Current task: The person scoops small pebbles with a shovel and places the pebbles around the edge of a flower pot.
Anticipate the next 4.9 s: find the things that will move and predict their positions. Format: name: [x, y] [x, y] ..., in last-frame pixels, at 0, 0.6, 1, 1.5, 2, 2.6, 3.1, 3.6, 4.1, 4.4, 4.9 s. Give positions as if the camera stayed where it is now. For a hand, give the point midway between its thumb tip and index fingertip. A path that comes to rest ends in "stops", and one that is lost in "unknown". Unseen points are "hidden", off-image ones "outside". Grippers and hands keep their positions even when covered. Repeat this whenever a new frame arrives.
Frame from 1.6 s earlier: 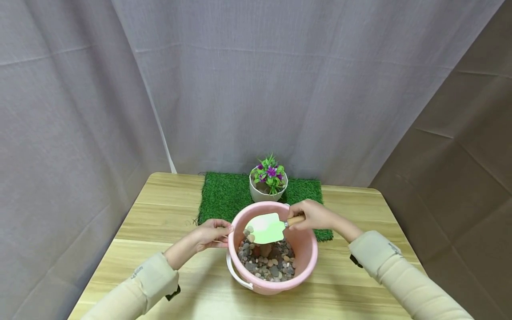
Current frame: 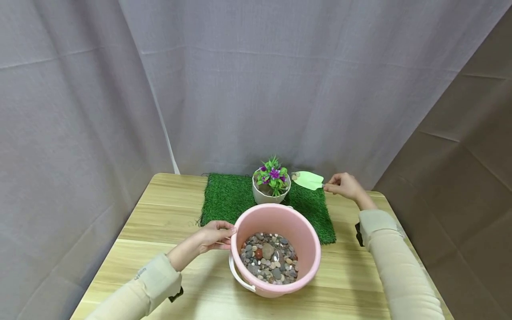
light green shovel with wooden handle: [312, 181] [303, 178] [302, 177] [310, 175] [300, 187] [279, 233] [270, 244] [262, 251] [261, 255] [263, 252] [265, 248]
right hand: [334, 188] [323, 184] [323, 182] [334, 181] [327, 194] [306, 232] [294, 239] [284, 247] [287, 250] [289, 247] [294, 243]

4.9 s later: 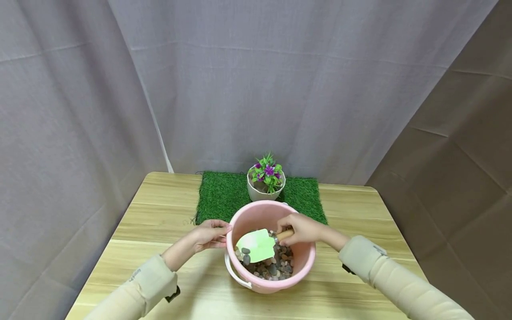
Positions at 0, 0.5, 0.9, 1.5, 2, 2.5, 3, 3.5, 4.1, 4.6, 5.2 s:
light green shovel with wooden handle: [261, 244] [267, 235] [277, 218] [298, 198] [305, 186] [308, 182] [297, 177] [290, 173] [293, 172] [298, 167] [280, 205]
right hand: [289, 240] [297, 230] [307, 219] [323, 201] [329, 192] [330, 188] [317, 180] [311, 175] [317, 170] [321, 171] [309, 207]

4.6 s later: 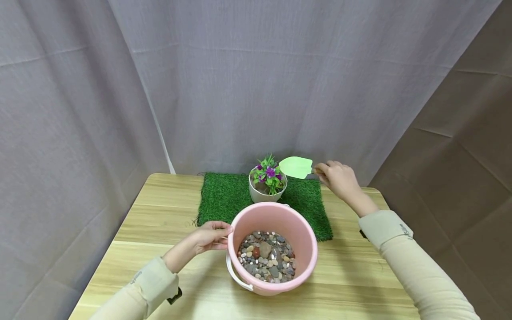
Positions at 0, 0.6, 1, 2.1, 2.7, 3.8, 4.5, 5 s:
light green shovel with wooden handle: [300, 168] [282, 207] [276, 240] [260, 244] [260, 244] [266, 234] [274, 225] [286, 213]
right hand: [323, 172] [311, 209] [299, 236] [279, 236] [283, 236] [292, 228] [301, 220] [314, 210]

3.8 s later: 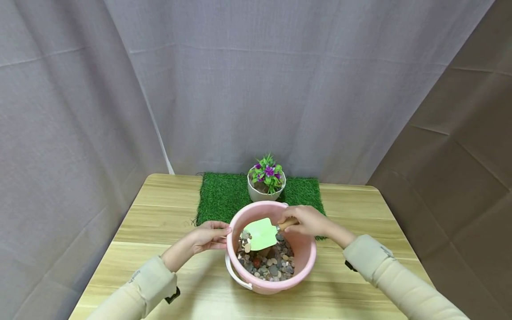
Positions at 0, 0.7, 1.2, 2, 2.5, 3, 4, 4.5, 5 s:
light green shovel with wooden handle: [265, 233] [273, 224] [285, 212] [303, 190] [305, 182] [297, 180] [292, 169] [297, 170] [304, 171]
right hand: [291, 226] [300, 218] [312, 209] [329, 191] [328, 184] [317, 181] [312, 171] [320, 174] [327, 174]

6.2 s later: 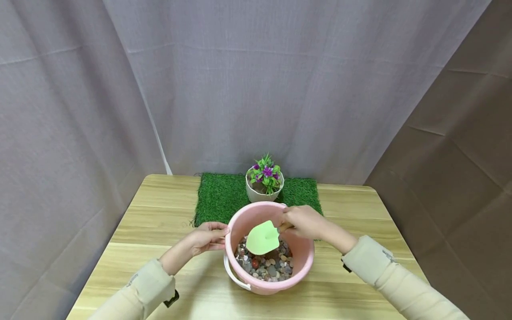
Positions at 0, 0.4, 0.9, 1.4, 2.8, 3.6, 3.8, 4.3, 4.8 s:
light green shovel with wooden handle: [266, 237] [263, 251] [258, 254] [258, 254] [262, 238] [283, 209] [290, 200] [303, 186] [299, 180]
right hand: [290, 228] [282, 242] [282, 247] [282, 245] [289, 230] [311, 206] [318, 199] [327, 188] [318, 181]

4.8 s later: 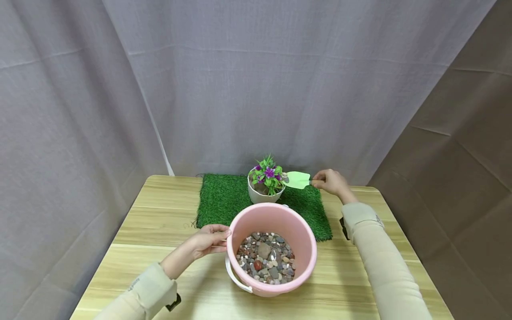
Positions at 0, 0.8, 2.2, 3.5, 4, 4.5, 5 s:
light green shovel with wooden handle: [301, 180] [292, 170] [295, 192] [260, 246] [258, 251] [262, 243] [268, 231]
right hand: [321, 182] [313, 172] [320, 193] [278, 235] [280, 244] [289, 234] [295, 225]

